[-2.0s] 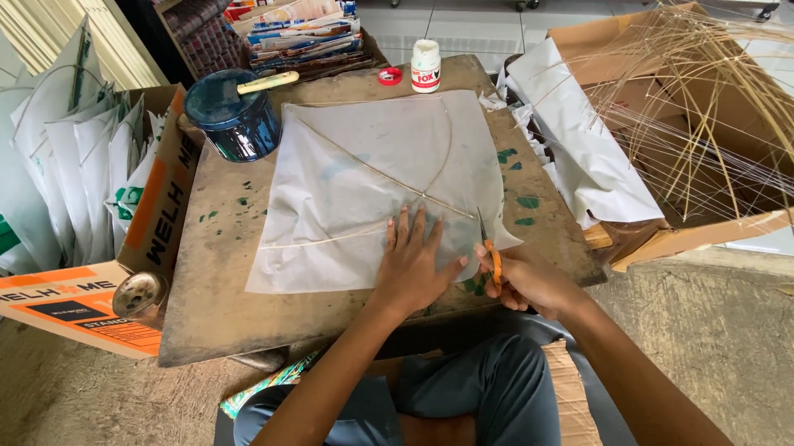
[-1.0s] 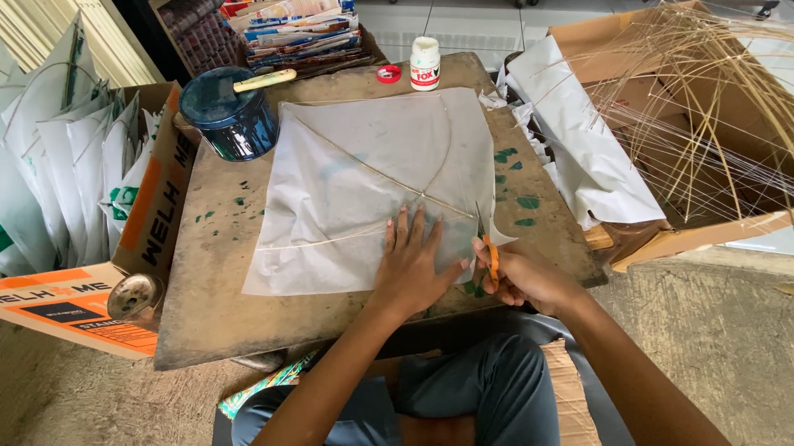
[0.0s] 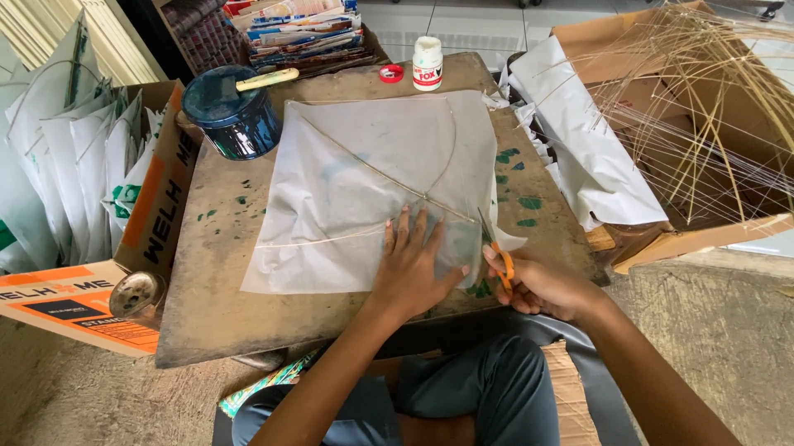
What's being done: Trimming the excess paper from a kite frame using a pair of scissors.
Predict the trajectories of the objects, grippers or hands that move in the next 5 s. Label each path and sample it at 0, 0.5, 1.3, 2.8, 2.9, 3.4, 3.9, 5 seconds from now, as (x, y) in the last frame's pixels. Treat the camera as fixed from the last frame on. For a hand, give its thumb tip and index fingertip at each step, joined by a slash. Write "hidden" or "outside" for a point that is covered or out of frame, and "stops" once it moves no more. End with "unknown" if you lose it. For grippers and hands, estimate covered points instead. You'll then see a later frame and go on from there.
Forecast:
orange-handled scissors: (498, 251) (502, 276) (500, 275) (488, 257) (488, 257) (485, 256) stops
left hand: (464, 268)/(440, 224) (437, 271)/(438, 233) (452, 270)/(439, 224) (435, 241)/(437, 218) (431, 237)/(431, 213) (439, 254)/(428, 219) (437, 252)/(428, 218) (429, 251)/(418, 219)
right hand: (482, 251)/(490, 273) (498, 278)/(494, 301) (501, 266)/(497, 300) (480, 264)/(488, 287) (480, 265)/(488, 286) (474, 259)/(481, 288) (473, 260)/(480, 289) (470, 260)/(470, 282)

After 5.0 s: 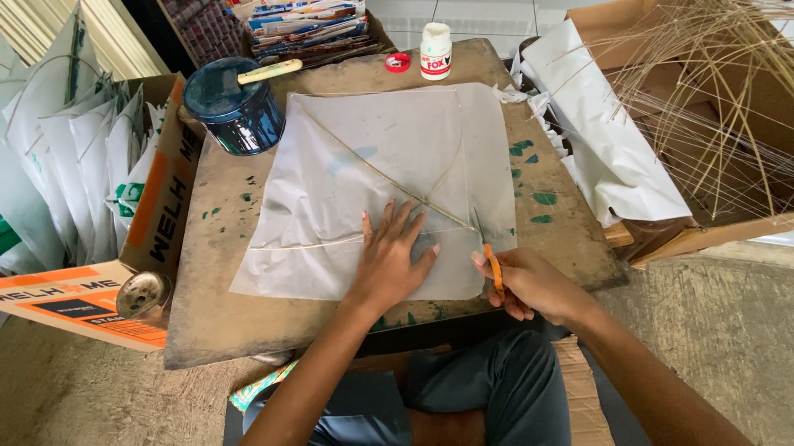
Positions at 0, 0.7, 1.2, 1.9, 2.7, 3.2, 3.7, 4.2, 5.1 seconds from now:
orange-handled scissors: (489, 253) (486, 247) (486, 246) (490, 246) (485, 240) (485, 236) (485, 236) (482, 233) (483, 229)
left hand: (434, 249)/(423, 216) (439, 255)/(424, 217) (437, 250)/(422, 216) (420, 244)/(414, 216) (419, 241)/(414, 215) (425, 246)/(412, 215) stops
right hand: (477, 259)/(478, 280) (473, 248)/(480, 276) (474, 248)/(481, 273) (477, 251)/(486, 281) (472, 237)/(481, 265) (472, 232)/(479, 262) (471, 237)/(479, 264) (469, 233)/(478, 259) (469, 226)/(479, 254)

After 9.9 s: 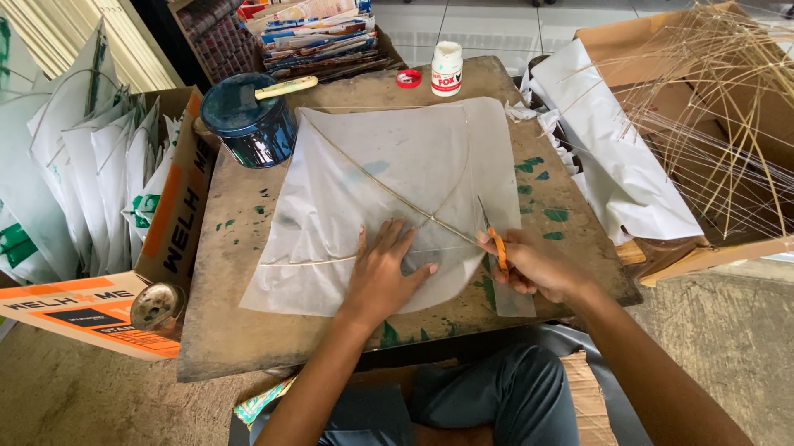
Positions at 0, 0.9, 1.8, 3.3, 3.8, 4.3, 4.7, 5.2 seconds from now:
left hand: (432, 267)/(413, 231) (432, 269)/(413, 232) (434, 270)/(414, 233) (433, 270)/(413, 233) (435, 270)/(412, 235) (429, 263)/(410, 233) (439, 223)/(427, 198) (442, 223)/(427, 196)

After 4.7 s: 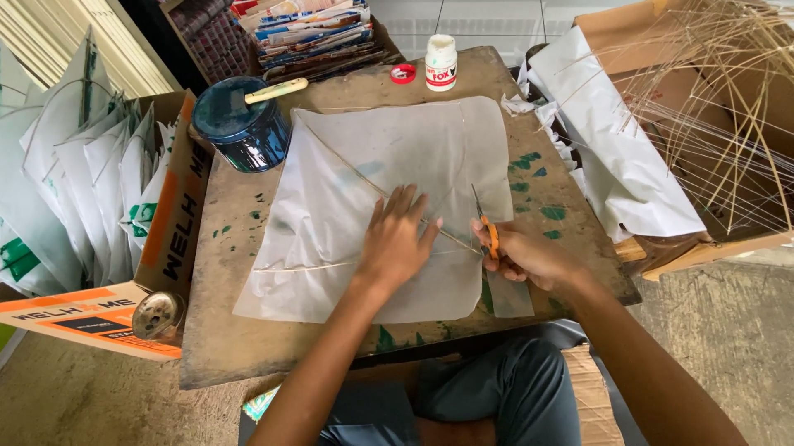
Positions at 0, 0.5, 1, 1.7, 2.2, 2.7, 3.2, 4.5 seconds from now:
orange-handled scissors: (486, 225) (490, 229) (518, 248) (519, 241) (504, 230) (492, 217) stops
left hand: (437, 222)/(425, 196) (441, 221)/(425, 194) (441, 221)/(425, 193) (444, 223)/(424, 196) (452, 231)/(433, 195) stops
right hand: (472, 226)/(479, 247) (478, 232)/(481, 254) (513, 255)/(526, 276) (520, 230)/(523, 264) (497, 221)/(497, 246) (480, 214)/(486, 235) (477, 217)/(487, 244) (481, 226)/(490, 251)

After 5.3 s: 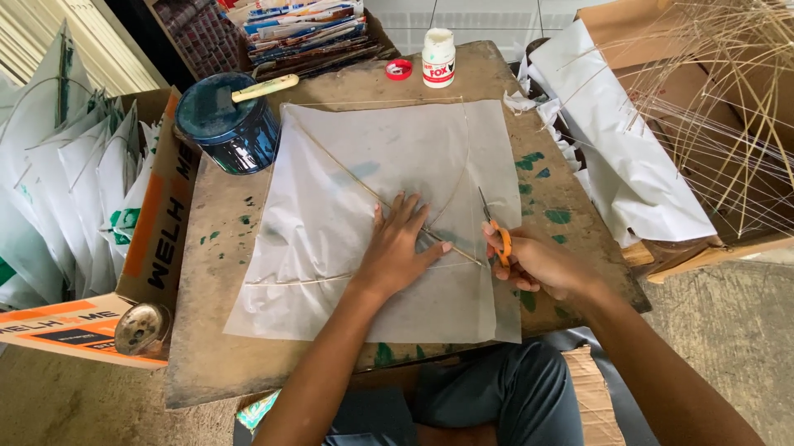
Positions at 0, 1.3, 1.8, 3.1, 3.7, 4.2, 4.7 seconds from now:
orange-handled scissors: (495, 228) (491, 228) (488, 227) (484, 225) (481, 220) stops
left hand: (447, 246)/(427, 208) (448, 249)/(426, 210) (441, 240)/(424, 211) (391, 218)/(379, 197) stops
right hand: (481, 227)/(491, 257) (475, 231)/(487, 258) (472, 231)/(485, 255) (469, 227)/(479, 252) (466, 224)/(478, 246) (473, 218)/(480, 244) (471, 215)/(481, 239)

